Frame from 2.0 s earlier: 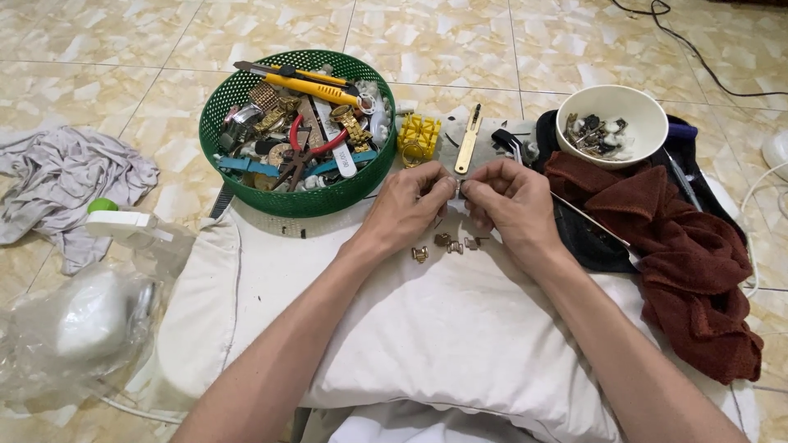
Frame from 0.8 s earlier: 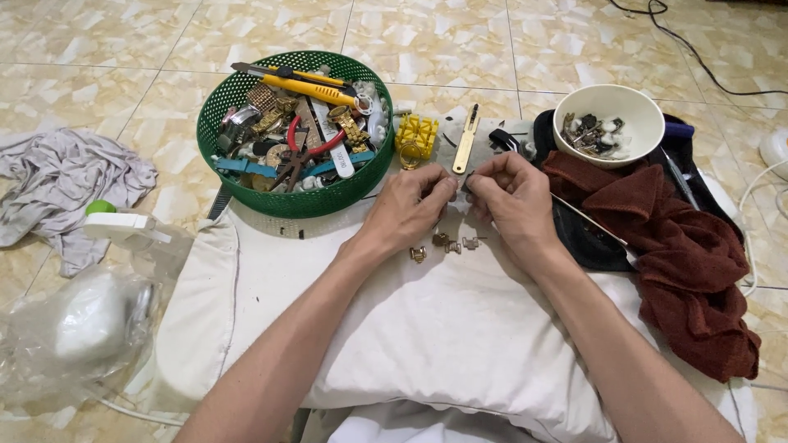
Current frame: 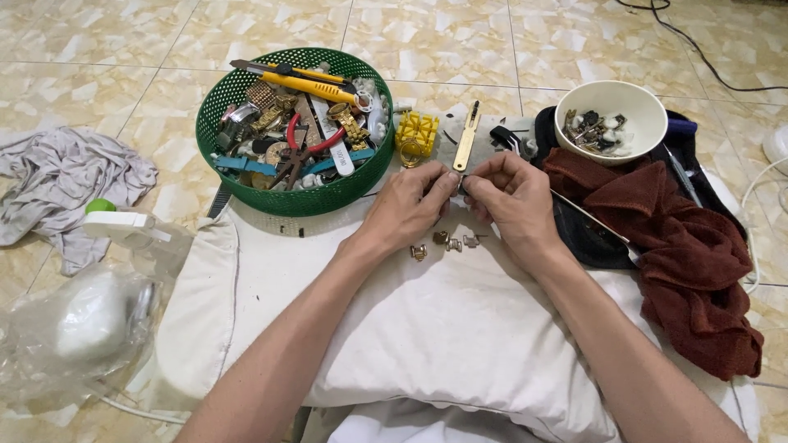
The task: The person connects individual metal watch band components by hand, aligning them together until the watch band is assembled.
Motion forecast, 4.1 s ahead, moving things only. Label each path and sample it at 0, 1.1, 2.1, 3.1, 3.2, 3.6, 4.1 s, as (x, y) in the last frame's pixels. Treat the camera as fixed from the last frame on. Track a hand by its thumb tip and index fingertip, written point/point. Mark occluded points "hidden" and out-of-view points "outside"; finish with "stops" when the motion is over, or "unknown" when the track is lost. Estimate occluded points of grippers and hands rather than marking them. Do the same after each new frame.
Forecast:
left hand: (450, 174)/(451, 202) (451, 181)/(453, 204) (451, 191)/(455, 199) stops

